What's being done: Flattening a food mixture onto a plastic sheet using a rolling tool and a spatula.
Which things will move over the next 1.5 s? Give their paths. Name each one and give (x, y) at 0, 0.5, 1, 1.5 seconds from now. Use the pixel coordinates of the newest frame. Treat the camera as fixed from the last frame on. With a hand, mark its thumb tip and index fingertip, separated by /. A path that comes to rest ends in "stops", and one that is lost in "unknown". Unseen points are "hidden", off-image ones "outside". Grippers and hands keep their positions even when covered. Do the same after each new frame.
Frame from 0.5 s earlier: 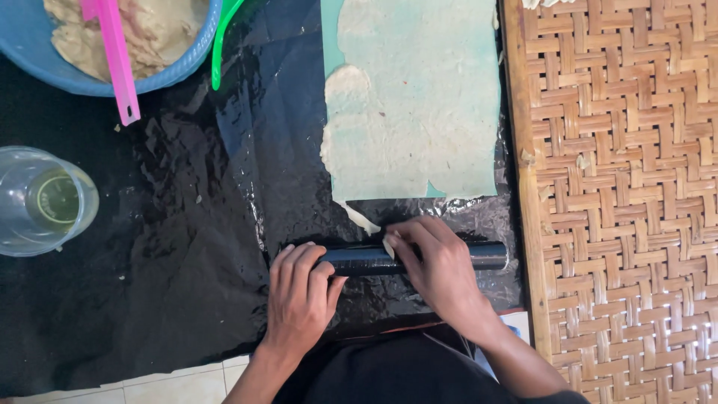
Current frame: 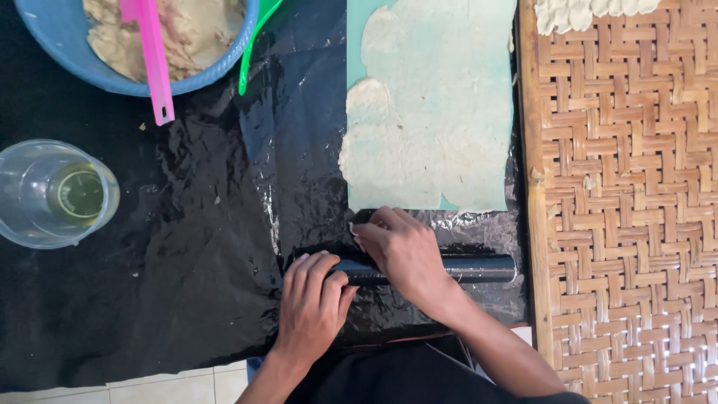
pale dough scraps: (355, 230) (408, 238) (427, 229) (374, 82)
right hand: (361, 240)/(357, 229) (409, 246)/(413, 231) (433, 234)/(445, 219) (378, 82)/(378, 73)

